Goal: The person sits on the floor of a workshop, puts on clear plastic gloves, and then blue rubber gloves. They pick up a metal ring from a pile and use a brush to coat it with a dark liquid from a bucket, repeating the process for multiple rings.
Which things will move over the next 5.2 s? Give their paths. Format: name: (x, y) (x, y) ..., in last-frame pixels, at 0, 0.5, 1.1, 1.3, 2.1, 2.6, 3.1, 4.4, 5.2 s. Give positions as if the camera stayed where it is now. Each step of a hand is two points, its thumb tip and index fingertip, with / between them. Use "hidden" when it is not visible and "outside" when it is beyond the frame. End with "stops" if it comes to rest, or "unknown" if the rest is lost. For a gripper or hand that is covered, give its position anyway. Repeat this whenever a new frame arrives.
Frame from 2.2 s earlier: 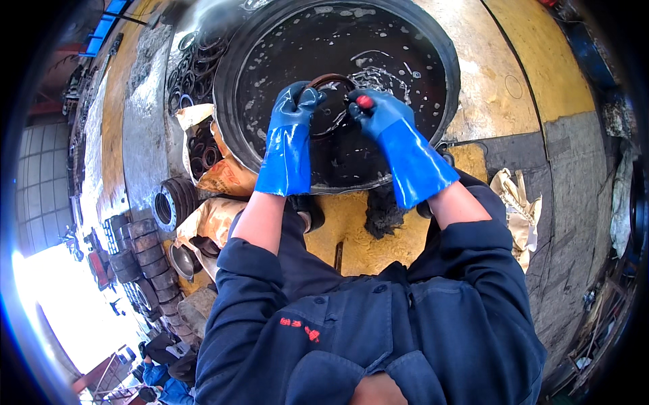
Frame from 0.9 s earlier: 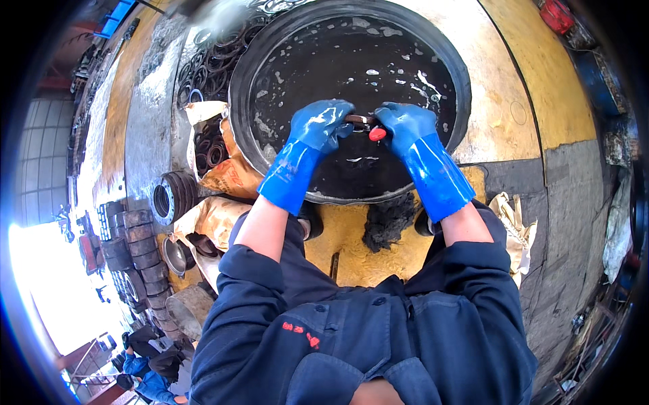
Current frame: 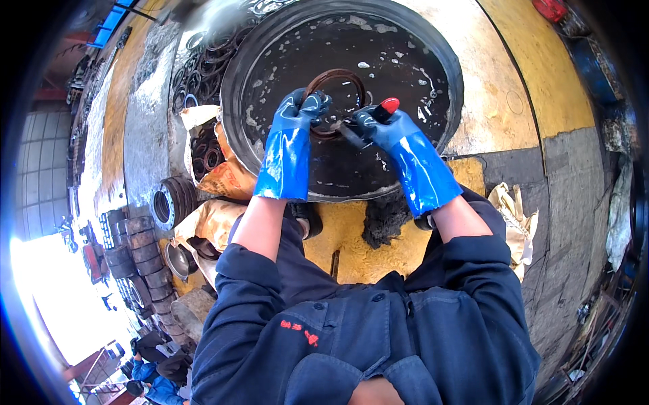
brush with red-tipped black handle: (367, 120) (364, 119) (371, 120) (362, 119) (368, 117) (356, 124) (387, 110) (373, 93) (406, 98)
right hand: (358, 117)/(357, 117) (356, 123)/(364, 119) (361, 114)/(364, 117) (356, 105)/(351, 110) (361, 121)/(367, 114) (348, 128)/(353, 132) (378, 118)/(388, 113) (363, 91)/(362, 79) (395, 97)/(398, 97)

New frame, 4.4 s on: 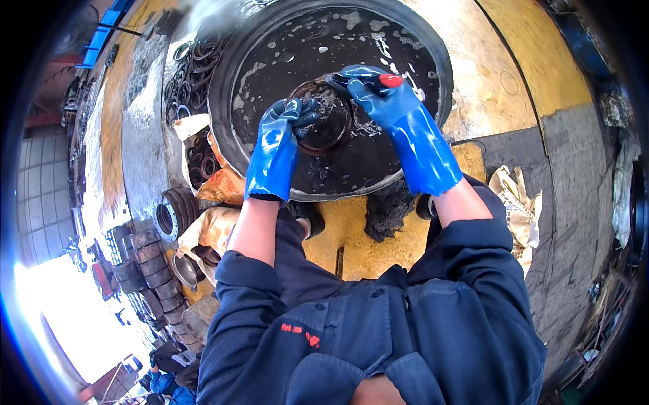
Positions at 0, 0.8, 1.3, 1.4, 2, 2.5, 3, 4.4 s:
brown metal ring: (319, 117) (326, 108) (341, 125) (337, 130) (326, 158) (338, 139) (336, 121) (336, 123)
brush with red-tipped black handle: (360, 86) (395, 88) (375, 112) (370, 114) (343, 153) (348, 109) (384, 91) (361, 82)
left hand: (295, 104)/(304, 102) (317, 102)/(322, 100) (328, 121)/(320, 103) (326, 124)/(327, 122) (328, 143)/(326, 144) (325, 125)/(334, 117) (323, 120)/(327, 115) (319, 116)/(322, 114)
right hand: (349, 85)/(348, 73) (384, 88)/(387, 88) (359, 113)/(359, 117) (352, 117)/(353, 124) (337, 163)/(343, 154) (335, 111)/(333, 104) (374, 84)/(373, 89) (378, 76)/(378, 83)

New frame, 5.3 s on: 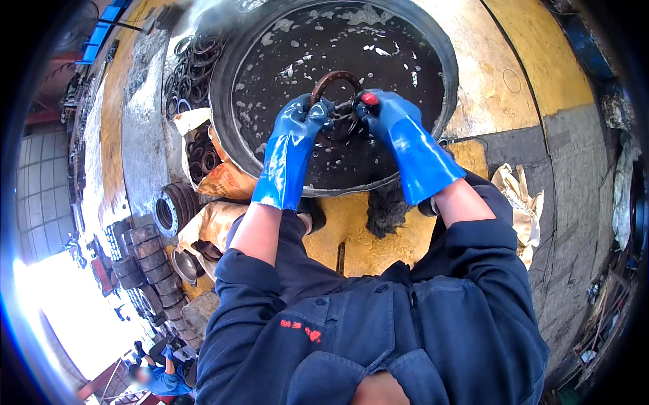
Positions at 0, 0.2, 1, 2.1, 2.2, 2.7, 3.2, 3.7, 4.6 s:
brown metal ring: (336, 106) (336, 115) (317, 92) (322, 102) (321, 103) (332, 98) (328, 100) (329, 109) (312, 85)
brush with red-tipped black handle: (361, 105) (358, 123) (370, 105) (383, 98) (373, 97) (354, 112) (377, 104) (364, 86) (385, 98)
left hand: (323, 106)/(325, 105) (328, 114)/(326, 111) (304, 98)/(304, 92) (309, 108)/(302, 108) (309, 108)/(302, 109) (316, 105)/(312, 105) (315, 107)/(308, 107) (318, 123)/(318, 106) (291, 104)/(304, 95)
right hand: (357, 111)/(364, 98) (352, 114)/(336, 104) (363, 97)/(361, 99) (371, 98)/(376, 96) (362, 97)/(362, 91) (352, 96)/(349, 102) (371, 103)/(378, 96) (352, 90)/(355, 88) (375, 96)/(383, 103)

